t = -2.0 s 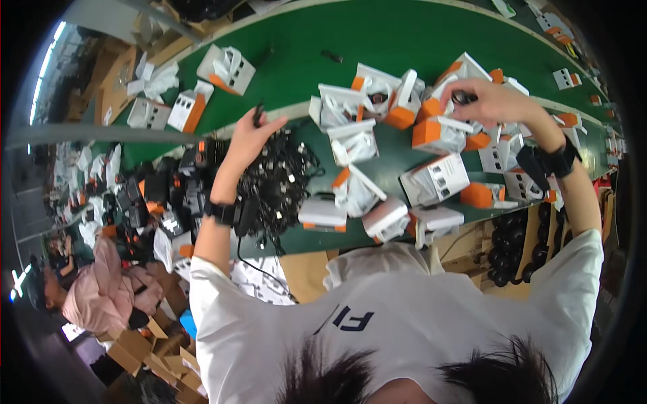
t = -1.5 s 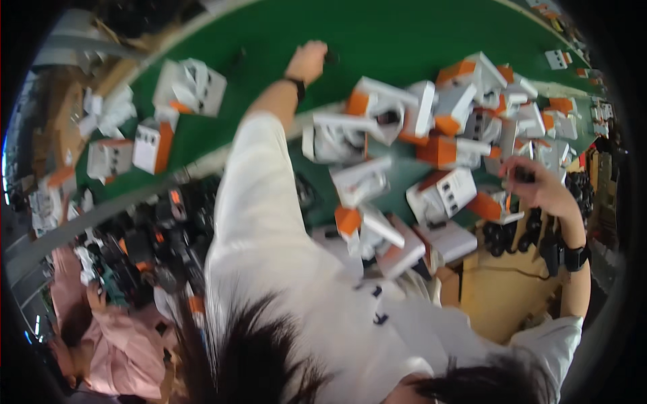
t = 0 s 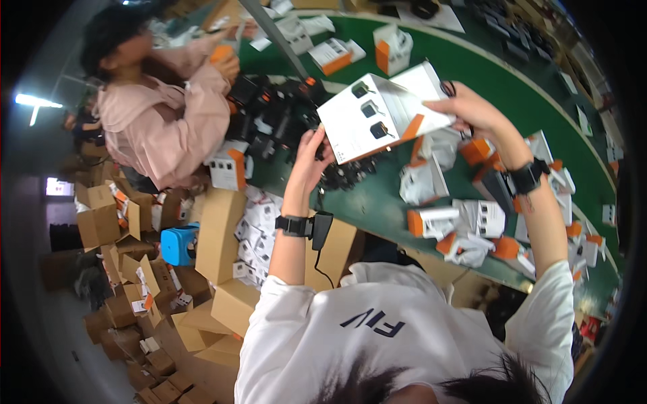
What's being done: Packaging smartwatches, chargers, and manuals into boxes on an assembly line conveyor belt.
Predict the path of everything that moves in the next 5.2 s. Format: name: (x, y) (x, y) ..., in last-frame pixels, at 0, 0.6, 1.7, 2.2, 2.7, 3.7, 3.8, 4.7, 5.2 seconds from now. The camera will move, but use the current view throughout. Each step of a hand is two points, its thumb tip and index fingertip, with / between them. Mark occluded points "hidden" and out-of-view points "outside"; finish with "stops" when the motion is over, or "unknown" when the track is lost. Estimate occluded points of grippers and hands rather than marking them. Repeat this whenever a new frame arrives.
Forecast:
white and orange smartwatch box: (376, 114) (294, 122) (259, 97) stops
white and orange smartwatch box: (392, 48) (392, 48) (392, 48) (430, 49) (424, 53) (385, 174) (388, 174) (397, 199) (401, 191)
bunch of black charging cables: (321, 149) hidden hidden (401, 57) (396, 47) (337, 178) (342, 183) (354, 210) (388, 218)
coiled black charging cable: (448, 90) (343, 92) hidden (458, 81) (477, 64) (499, 83) (481, 74) (442, 149) (409, 200)
coiled black charging cable: hidden (437, 61) (437, 61) (450, 69) (466, 49) (491, 79) (475, 71) hidden hidden
left hand: (319, 128)/(324, 128) (248, 129)/(269, 129) (254, 95)/(252, 107) (420, 55)/(408, 61) (404, 64)/(401, 61) (352, 185)/(346, 188) (356, 191)/(347, 192) (368, 217)/(360, 220) (378, 220)/(383, 215)
right hand: (425, 103)/(429, 100) (320, 97)/(329, 106) (452, 78)/(445, 68) (457, 85)/(460, 87) (474, 62)/(479, 69) (497, 97)/(497, 93) (482, 89)/(477, 82) (435, 68)/(436, 71) (424, 198)/(415, 191)

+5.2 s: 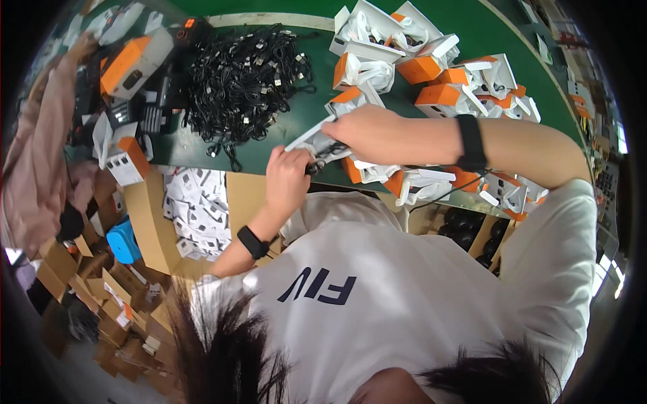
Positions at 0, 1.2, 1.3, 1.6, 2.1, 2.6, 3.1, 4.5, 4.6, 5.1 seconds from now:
white and orange smartwatch box: (321, 144) (311, 123) (311, 122) (313, 122) (318, 119) (314, 114) (312, 132) (320, 145) stops
bunch of black charging cables: (314, 168) (323, 161) (323, 160) (323, 154) (324, 145) (328, 153) (308, 177) (305, 172) (307, 172) (307, 160)
coiled black charging cable: (336, 148) (319, 121) (317, 124) (323, 126) (338, 106) (331, 110) (324, 122) (336, 141) (339, 140) (333, 136)
left hand: (302, 173)/(307, 166) (315, 159)/(314, 156) (317, 160)/(315, 157) (319, 152)/(317, 150) (313, 148)/(316, 141) (314, 155)/(319, 152) (317, 165)/(307, 166) (318, 162)/(301, 166) (319, 164)/(302, 167) (325, 158)/(310, 159)
right hand: (356, 143)/(341, 136) (329, 128)/(322, 122) (325, 130)/(319, 125) (332, 136)/(319, 131) (343, 121)/(333, 111) (340, 132)/(331, 119) (337, 133)/(322, 103) (345, 147)/(322, 144) (347, 149)/(323, 143) (346, 147)/(334, 131)

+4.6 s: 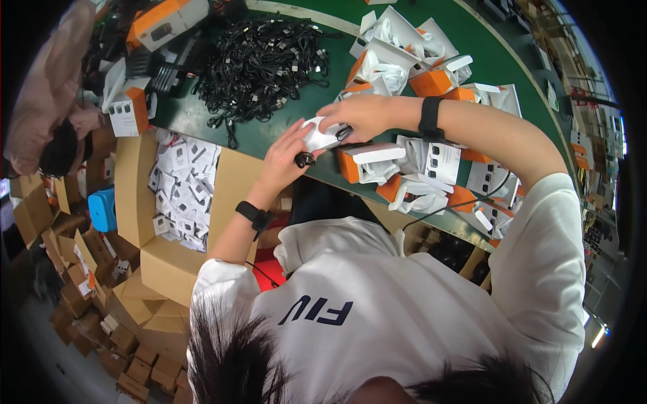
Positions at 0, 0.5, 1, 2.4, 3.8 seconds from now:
white and orange smartwatch box: (323, 135) (325, 134) (314, 133) (512, 47) (512, 47)
bunch of black charging cables: (304, 160) (307, 149) (292, 146) outside outside
coiled black charging cable: (344, 132) (338, 129) (326, 132) (488, 42) (441, 13)
white paper manual: outside outside outside (303, 5) (344, 11)
left hand: (317, 154)/(301, 153) (325, 149)/(310, 148) (315, 152)/(304, 134) outside (360, 1)/outside
right hand: (349, 144)/(327, 132) (348, 144)/(340, 124) (338, 141)/(316, 124) (485, 46)/(484, 40) (431, 13)/(441, 7)

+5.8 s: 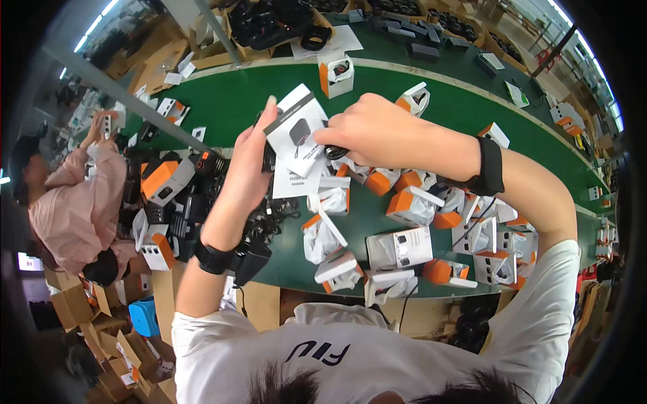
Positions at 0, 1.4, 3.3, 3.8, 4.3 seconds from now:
white and orange smartwatch box: (337, 75) (337, 75) (399, 73) (393, 73) (389, 58)
white and orange smartwatch box: (413, 100) hidden (453, 130) (459, 122) (511, 114)
coiled black charging cable: (336, 151) (290, 188) hidden hidden hidden
left hand: (271, 106)/(293, 111) (189, 283)/(193, 289) (379, 79)/(364, 77) (374, 72)/(366, 79) (354, 45)/(345, 49)
right hand: (354, 149)/(330, 140) (282, 203)/(292, 200) (453, 121)/(454, 127) (456, 125)/(453, 123) (542, 117)/(537, 115)

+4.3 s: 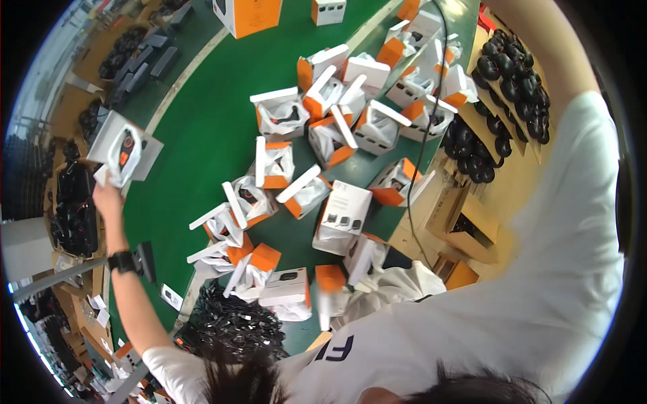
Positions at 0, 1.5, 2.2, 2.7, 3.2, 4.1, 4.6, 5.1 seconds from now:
white and orange smartwatch box: (125, 149) (307, 247) (286, 233) (290, 255) stops
white and orange smartwatch box: (248, 14) (355, 144) (354, 147) (351, 142) (349, 135) (356, 163) stops
bunch of black charging cables: hidden hidden hidden (246, 261) (247, 354) (283, 373) (291, 380) (269, 350)
left hand: (109, 169)/(112, 176) (272, 246)/(268, 245) (270, 238)/(263, 238) (250, 260)/(240, 256) (249, 349)/(246, 342) (283, 370)/(282, 366) (295, 379)/(286, 373) (270, 339)/(261, 354)
right hand: outside (369, 126)/(352, 124) (353, 121)/(339, 128) (345, 117)/(337, 117) (348, 113)/(340, 111) (365, 158)/(355, 157) (381, 147)/(362, 143) (425, 214)/(400, 203)

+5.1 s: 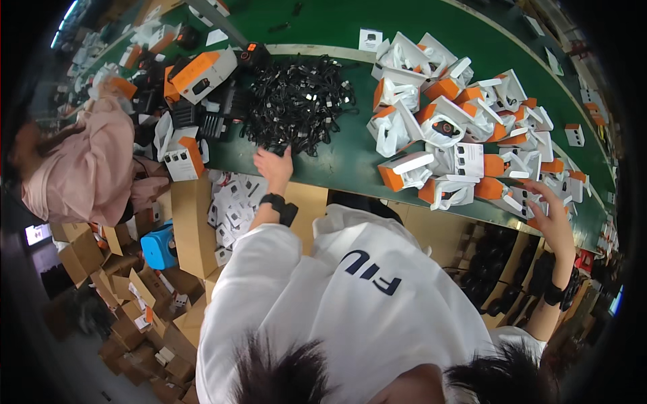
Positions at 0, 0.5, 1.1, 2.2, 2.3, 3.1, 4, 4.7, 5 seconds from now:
white and orange smartwatch box: hidden outside outside outside outside outside outside outside (270, 8)
coiled black charging cable: (297, 9) (297, 9) (297, 9) outside outside (246, 11) (215, 139) hidden hidden
white paper manual: (370, 40) (370, 40) (386, 52) (404, 19) (407, 19) (399, 20) (394, 8) outside outside
white paper manual: (216, 36) (216, 36) (216, 36) (216, 36) (216, 36) (244, 22) hidden hidden hidden
left hand: (288, 146)/(262, 144) (282, 157)/(261, 158) (275, 181)/(258, 174) (326, 12)/(318, 10) (323, 8)/(317, 8) (249, 38)/(241, 41) (228, 169)/(226, 173) (265, 11)/(260, 10) (235, 33)/(221, 39)
right hand: (532, 205)/(532, 184) (446, 87)/(439, 82) (385, 60)/(387, 40) (403, 23)/(401, 27) (405, 24)/(403, 28) (395, 23)/(392, 26) (390, 13)/(384, 16) (353, 9)/(351, 9) (384, 13)/(383, 14)

